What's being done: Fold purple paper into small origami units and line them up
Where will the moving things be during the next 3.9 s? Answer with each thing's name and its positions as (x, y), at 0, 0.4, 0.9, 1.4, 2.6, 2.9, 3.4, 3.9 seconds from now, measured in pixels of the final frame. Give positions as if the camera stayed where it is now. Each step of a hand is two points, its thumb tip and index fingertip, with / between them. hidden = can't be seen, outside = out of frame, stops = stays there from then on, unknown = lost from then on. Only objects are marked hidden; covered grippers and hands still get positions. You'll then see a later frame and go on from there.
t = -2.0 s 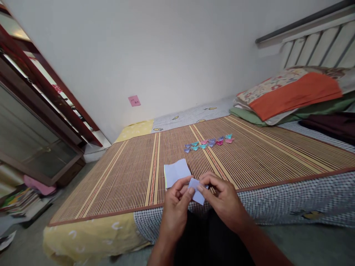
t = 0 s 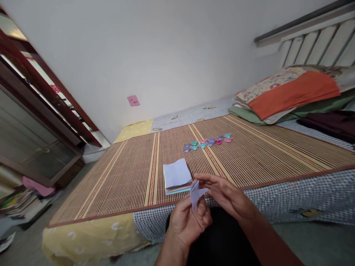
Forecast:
left hand: (197, 195)/(202, 197) (190, 180)/(199, 185) (198, 185)/(207, 195) (192, 180)/(195, 187) (199, 190)/(206, 197) (194, 192)/(197, 191) (191, 194)/(193, 189) (195, 190)/(197, 191)
right hand: (217, 182)/(195, 176) (199, 184)/(200, 192) (197, 186)/(199, 187) (205, 196)/(192, 191) (200, 186)/(203, 194) (199, 186)/(201, 192) (199, 186)/(199, 190) (198, 188)/(196, 183)

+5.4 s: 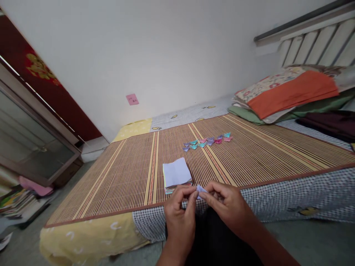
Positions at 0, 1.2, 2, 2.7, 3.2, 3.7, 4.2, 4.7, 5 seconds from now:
folded purple origami paper: (201, 191) (201, 192) (201, 192) (200, 191) (198, 188) (199, 189) (200, 192) (201, 195) (203, 199)
left hand: (196, 192)/(200, 192) (198, 190)/(195, 191) (195, 190)/(194, 192) (194, 189)/(197, 193) (193, 187)/(195, 191) (196, 185)/(191, 185) (200, 186)/(196, 189) (199, 185)/(196, 192) (203, 189)/(198, 194)
right hand: (200, 192)/(205, 202) (199, 190)/(201, 191) (200, 194)/(195, 187) (204, 191)/(195, 187) (205, 185)/(208, 194) (206, 187)/(210, 197) (201, 192)/(204, 195) (206, 193)/(215, 210) (200, 198)/(209, 206)

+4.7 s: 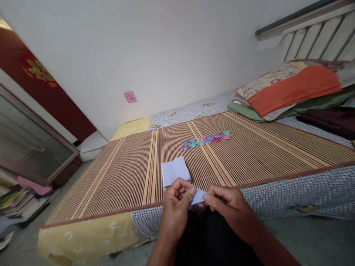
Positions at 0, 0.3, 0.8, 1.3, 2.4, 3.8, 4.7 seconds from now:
folded purple origami paper: (199, 196) (201, 200) (203, 195) (203, 192) (205, 192) (195, 189) (195, 187)
left hand: (197, 186)/(194, 193) (201, 190)/(196, 194) (205, 196)/(204, 210) (197, 189)/(197, 200) (208, 199)/(203, 191) (194, 192)/(194, 191) (193, 188)/(194, 185)
right hand: (204, 194)/(213, 211) (198, 199)/(207, 207) (200, 191)/(208, 203) (198, 195)/(203, 203) (210, 188)/(201, 187) (204, 192)/(200, 194) (198, 189)/(199, 192)

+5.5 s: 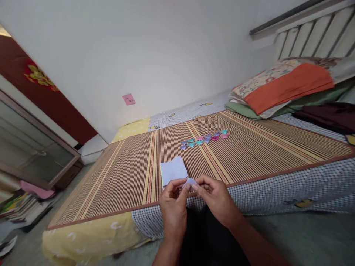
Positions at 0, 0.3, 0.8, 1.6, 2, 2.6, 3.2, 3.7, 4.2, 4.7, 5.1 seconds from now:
folded purple origami paper: (191, 183) (191, 186) (194, 192) (184, 176) (186, 147) (180, 146) (181, 147) (182, 149) stops
left hand: (190, 183)/(186, 180) (192, 183)/(193, 189) (195, 188)/(196, 195) (183, 173)/(185, 179) (186, 143)/(187, 147) (180, 150)/(180, 149) (182, 150)/(181, 148) (181, 149)/(183, 152) (183, 148)/(181, 152) stops
right hand: (191, 185)/(192, 189) (193, 184)/(191, 191) (197, 190)/(199, 199) (192, 170)/(188, 169) (189, 144)/(188, 146) (186, 146)/(183, 146) (186, 148)/(183, 149) (185, 147)/(184, 150) (185, 147)/(186, 150) (184, 148)/(185, 150) (185, 147)/(184, 145)

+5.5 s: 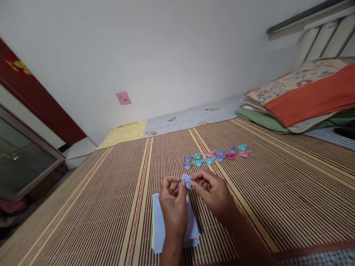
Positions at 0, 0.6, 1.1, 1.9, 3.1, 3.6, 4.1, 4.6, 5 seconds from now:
folded purple origami paper: (186, 181) (189, 181) (192, 183) (200, 194) (185, 185) (185, 186) (185, 183) (187, 184) (186, 181)
left hand: (185, 180)/(180, 183) (186, 183)/(184, 185) (189, 180)/(184, 180) (199, 185)/(203, 193) (185, 178)/(188, 181) (187, 181)/(187, 182) (187, 179)/(187, 180) (188, 181)/(189, 178) (189, 181)/(186, 175)
right hand: (192, 180)/(192, 185) (191, 179)/(192, 181) (197, 176)/(194, 180) (201, 185)/(203, 190) (193, 183)/(186, 187) (191, 186)/(184, 190) (189, 183)/(188, 190) (190, 184)/(189, 191) (190, 181)/(188, 187)

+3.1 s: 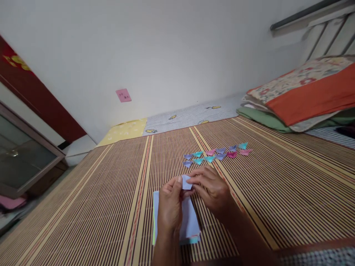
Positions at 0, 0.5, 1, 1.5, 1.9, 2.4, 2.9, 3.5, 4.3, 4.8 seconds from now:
folded purple origami paper: (186, 183) (186, 183) (185, 180) (188, 182) (187, 179) (188, 178) (190, 176) (191, 176) (192, 177) (190, 175)
left hand: (186, 175)/(189, 178) (188, 178)/(187, 179) (188, 176)/(188, 177) (189, 178)/(190, 176) (190, 178)/(187, 173) (191, 178)/(188, 173) (187, 177)/(186, 169) (191, 176)/(189, 172) (192, 178)/(192, 185) (189, 176)/(189, 177)
right hand: (194, 180)/(187, 184) (192, 183)/(185, 187) (190, 181)/(189, 188) (191, 182)/(190, 188) (191, 179)/(189, 184) (192, 178)/(192, 184) (189, 177)/(190, 178) (194, 176)/(194, 180) (194, 175)/(193, 181) (195, 176)/(191, 178)

